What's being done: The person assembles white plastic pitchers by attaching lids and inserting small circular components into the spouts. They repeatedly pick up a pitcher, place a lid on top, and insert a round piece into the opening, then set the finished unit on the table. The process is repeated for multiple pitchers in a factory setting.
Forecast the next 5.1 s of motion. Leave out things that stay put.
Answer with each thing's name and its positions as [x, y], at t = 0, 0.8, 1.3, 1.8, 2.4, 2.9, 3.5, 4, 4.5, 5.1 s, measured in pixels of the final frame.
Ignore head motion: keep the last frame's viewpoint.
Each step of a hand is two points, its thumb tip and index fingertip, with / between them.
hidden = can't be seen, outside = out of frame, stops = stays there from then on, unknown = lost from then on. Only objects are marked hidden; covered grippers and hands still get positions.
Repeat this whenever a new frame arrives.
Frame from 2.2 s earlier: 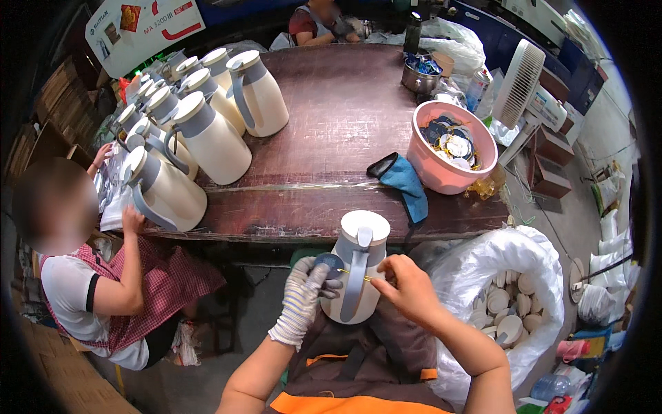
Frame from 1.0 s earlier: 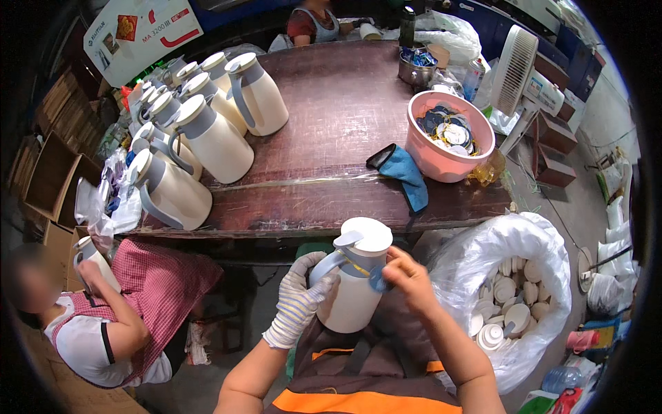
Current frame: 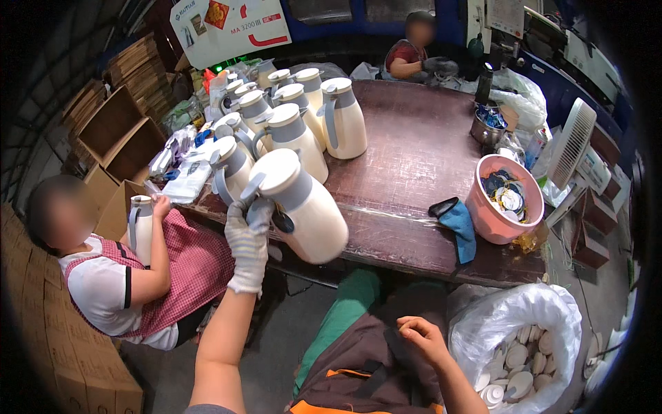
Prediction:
white pitcher with grey handle: [300, 209] [294, 183] [287, 166] stops
round tag with gold string: [282, 221] [270, 189] [263, 171] [261, 170] hidden hidden hidden hidden hidden hidden
left hand: [269, 206]/[256, 194] [325, 235]/[320, 220] [320, 210]/[313, 204] [320, 210]/[316, 208] [317, 210]/[317, 208] [315, 208]/[313, 208] [319, 209]/[317, 206] [316, 211]/[313, 208] [320, 210]/[318, 208] [323, 212]/[320, 210]
right hand: [405, 333]/[402, 332] [403, 337]/[401, 335] [427, 323]/[419, 328] [428, 323]/[418, 328] [421, 320]/[408, 322] [525, 342]/[533, 337] [543, 349]/[547, 354] [547, 341]/[549, 348] [505, 351]/[524, 341] [520, 356]/[532, 349]

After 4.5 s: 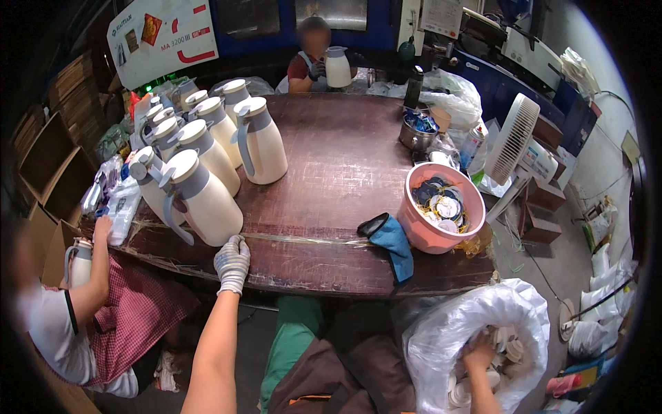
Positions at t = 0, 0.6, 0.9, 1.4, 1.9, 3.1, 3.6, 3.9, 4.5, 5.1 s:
white pitcher with grey handle: [337, 67] [337, 67] [337, 67] [337, 67] [330, 114] [377, 364] [374, 371] [362, 379] [368, 386] [348, 364]
white pitcher lid with grey lever: hidden hidden hidden hidden hidden [473, 350] [406, 343] [383, 351] [375, 361] [362, 363]
left hand: [243, 242]/[240, 240] [245, 244]/[243, 242] [274, 243]/[269, 238] [303, 226]/[300, 217] [296, 225]/[297, 221] [351, 357]/[350, 347] [360, 370]/[357, 359] [347, 371]/[346, 359] [342, 373]/[344, 358] [354, 338]/[360, 325]
right hand: [466, 348]/[484, 335] [484, 350]/[495, 340] [446, 325]/[451, 313] [347, 154]/[347, 126] [342, 106]/[353, 92] [461, 358]/[478, 340] [388, 376]/[398, 350] [368, 366]/[378, 328] [361, 375]/[361, 346] [347, 407]/[338, 385]

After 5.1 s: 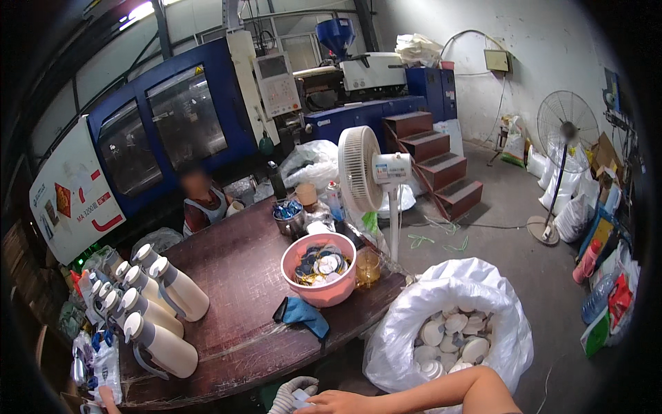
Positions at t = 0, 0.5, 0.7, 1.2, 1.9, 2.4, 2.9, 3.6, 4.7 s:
white pitcher with grey handle: [306, 407] outside outside outside [299, 390] [288, 382] [292, 385] [289, 385] [303, 400]
white pitcher lid with grey lever: [313, 402] [332, 405] [331, 403] outside [300, 368] [280, 360] [284, 356] [283, 354] [291, 365]
round tag with gold string: hidden hidden hidden hidden hidden [335, 264] [316, 373] [262, 386] [280, 375]
left hand: [314, 391]/[314, 381] [305, 406]/[300, 395] [308, 407]/[304, 397] [294, 396]/[294, 390] [306, 412]/[311, 407] [298, 394]/[304, 390] [279, 386]/[292, 386] [257, 384]/[254, 382] [282, 393]/[276, 384]
right hand: outside outside/[309, 400] [326, 412]/[310, 392] outside [312, 322]/[311, 313] [340, 260]/[337, 258] [314, 367]/[319, 369] [305, 384]/[294, 385] [286, 376]/[284, 372]

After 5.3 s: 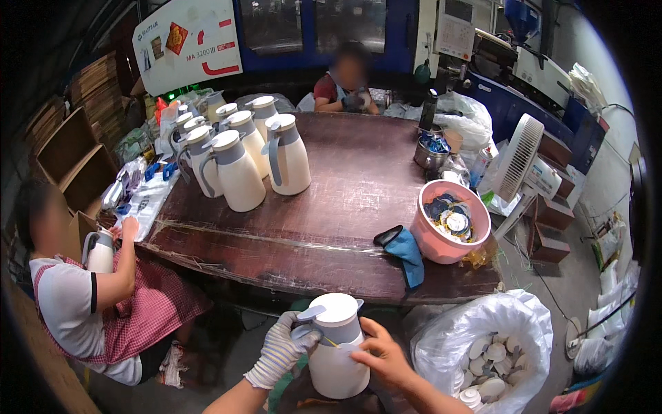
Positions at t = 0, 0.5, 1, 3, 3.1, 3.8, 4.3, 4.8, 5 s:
white pitcher with grey handle: [337, 349] [338, 354] [337, 352] [106, 240] stops
white pitcher with grey handle: [288, 156] [288, 156] [288, 156] [282, 158] [278, 159] [269, 173] [258, 168] [236, 172] [236, 172]
white pitcher lid with grey lever: [333, 308] [338, 315] [338, 312] [170, 157] stops
round tag with gold string: [361, 351] [357, 373] [358, 365] hidden hidden hidden hidden hidden hidden
left hand: [320, 335]/[309, 318] [323, 339]/[318, 326] [319, 340]/[315, 334] [271, 188]/[270, 179] [267, 188]/[265, 181] [268, 208]/[263, 201] [287, 204]/[281, 180] [296, 236]/[292, 230] [308, 243]/[304, 236]
right hand: [356, 355]/[357, 351] [365, 376]/[367, 378] [369, 368]/[368, 369] [370, 359]/[364, 368] [370, 359]/[363, 368] [371, 359]/[364, 368] [376, 360]/[368, 368] stops

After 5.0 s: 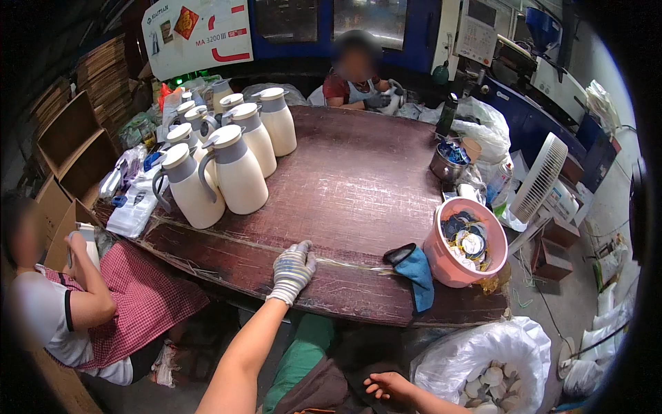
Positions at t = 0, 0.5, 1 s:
right hand: [374, 376]/[366, 384] [374, 376]/[366, 384] [393, 293]/[386, 293]

